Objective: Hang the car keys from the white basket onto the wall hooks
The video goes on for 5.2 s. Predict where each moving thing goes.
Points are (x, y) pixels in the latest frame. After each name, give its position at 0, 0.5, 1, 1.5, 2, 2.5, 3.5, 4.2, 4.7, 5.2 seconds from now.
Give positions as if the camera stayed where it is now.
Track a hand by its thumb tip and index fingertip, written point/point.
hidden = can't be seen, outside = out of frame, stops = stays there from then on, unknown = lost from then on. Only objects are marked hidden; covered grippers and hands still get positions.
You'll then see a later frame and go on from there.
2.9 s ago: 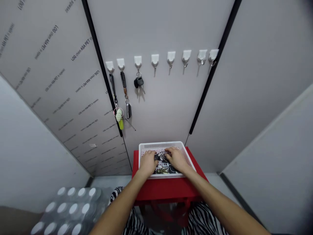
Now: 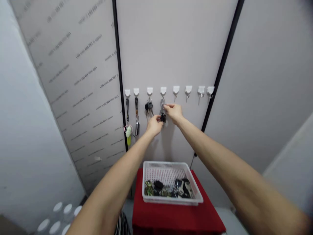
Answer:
small bunch of black keys: hidden (161, 186) (163, 181) (162, 180) (164, 171) (175, 124) (177, 104) (174, 107) stops
left hand: (162, 123)/(161, 117) (160, 184)/(164, 179) (160, 182)/(162, 175) (160, 175)/(161, 172) (166, 164)/(167, 162) (172, 126)/(172, 121) (172, 111)/(175, 105) (172, 154)/(174, 149) (166, 187)/(169, 183) (166, 187)/(169, 185)
right hand: (164, 106)/(164, 106) (167, 181)/(164, 180) (164, 186)/(163, 185) (164, 183)/(161, 179) (168, 167)/(166, 170) (180, 117)/(179, 121) (180, 96)/(179, 99) (179, 135)/(176, 134) (177, 188)/(174, 183) (174, 189)/(173, 187)

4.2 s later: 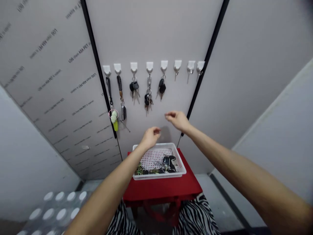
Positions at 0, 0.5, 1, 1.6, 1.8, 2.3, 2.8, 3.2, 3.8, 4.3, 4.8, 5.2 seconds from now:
black keys on silver carabiner ring: hidden hidden (159, 165) (161, 154) (161, 145) (166, 128) (168, 112) (177, 86) (175, 92) stops
keys with round black fob: hidden hidden hidden hidden hidden hidden hidden hidden hidden (170, 167) (164, 163) (161, 163)
left hand: (160, 135)/(162, 131) (155, 165)/(158, 162) (155, 165)/(157, 164) (158, 150)/(160, 147) (159, 144)/(159, 142) (168, 136)/(167, 127) (169, 122)/(169, 115) (176, 102)/(175, 90) (165, 132)/(167, 127) (165, 171)/(167, 167) (159, 161)/(161, 160) (158, 159)/(159, 159)
right hand: (166, 117)/(164, 116) (165, 165)/(162, 161) (162, 166)/(161, 165) (161, 155)/(159, 154) (162, 144)/(161, 144) (168, 119)/(167, 122) (173, 99)/(171, 102) (177, 74)/(178, 77) (178, 98)/(176, 98) (175, 170)/(170, 168) (167, 162)/(167, 164) (162, 161)/(161, 160)

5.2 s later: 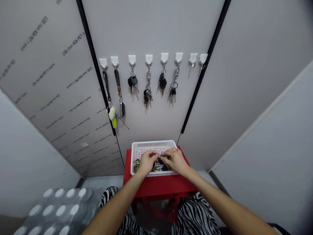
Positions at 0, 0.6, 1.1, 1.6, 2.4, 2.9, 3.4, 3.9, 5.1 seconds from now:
keys with round black fob: (160, 160) (159, 157) (163, 150) (183, 99) (189, 81) stops
fanned bunch of black keys: hidden hidden hidden hidden (175, 162) (172, 160) (171, 162) (164, 154) (158, 154)
left hand: (158, 156)/(159, 155) (157, 154)/(156, 151) (161, 141)/(162, 138) (182, 108)/(181, 98) (173, 118)/(174, 111) (161, 159)/(163, 155) (161, 160)/(163, 158) (162, 157)/(163, 154) (157, 151)/(156, 149)
right hand: (161, 158)/(160, 157) (162, 150)/(162, 154) (164, 143)/(162, 145) (190, 86)/(189, 89) (195, 74)/(196, 73) (173, 159)/(170, 158) (173, 159)/(170, 161) (167, 150)/(164, 151) (160, 156)/(161, 157)

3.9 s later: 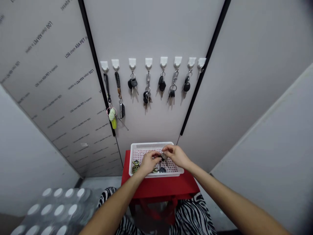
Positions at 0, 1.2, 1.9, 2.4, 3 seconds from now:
fanned bunch of black keys: (162, 156) (156, 155) (202, 84) (199, 75) (199, 79)
left hand: (160, 159)/(162, 155) (156, 153)/(155, 150) (166, 135)/(166, 133) (158, 136)/(157, 134) (149, 149)/(148, 147)
right hand: (165, 152)/(163, 152) (158, 158)/(159, 159) (205, 79)/(204, 82) (204, 69)/(203, 72) (176, 124)/(174, 126)

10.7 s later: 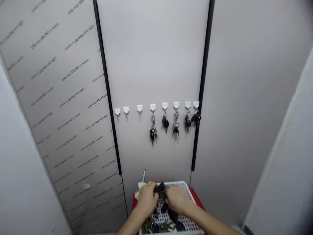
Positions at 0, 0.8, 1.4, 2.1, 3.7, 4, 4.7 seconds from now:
key bunch with long silver clasp: (153, 131) (155, 125) (151, 108) (162, 190) hidden hidden hidden
small bunch of black keys: (165, 123) (164, 120) (177, 100) (185, 117) hidden hidden hidden
keys with round black fob: (188, 122) (188, 122) hidden hidden (189, 119) (192, 115) (194, 105)
fanned bunch of black keys: (196, 119) (196, 119) (196, 119) (196, 119) (197, 117) (200, 112) (201, 107)
left hand: (154, 194)/(158, 190) (159, 131)/(156, 130) (151, 105)/(152, 107) (162, 192)/(163, 191) (193, 126)/(186, 124) (197, 118)/(197, 119) (197, 104)/(198, 105)
right hand: (168, 197)/(164, 196) (163, 122)/(166, 120) (176, 104)/(177, 101) (180, 117)/(181, 118) (200, 119)/(200, 117) (207, 111)/(205, 111) (206, 102)/(204, 104)

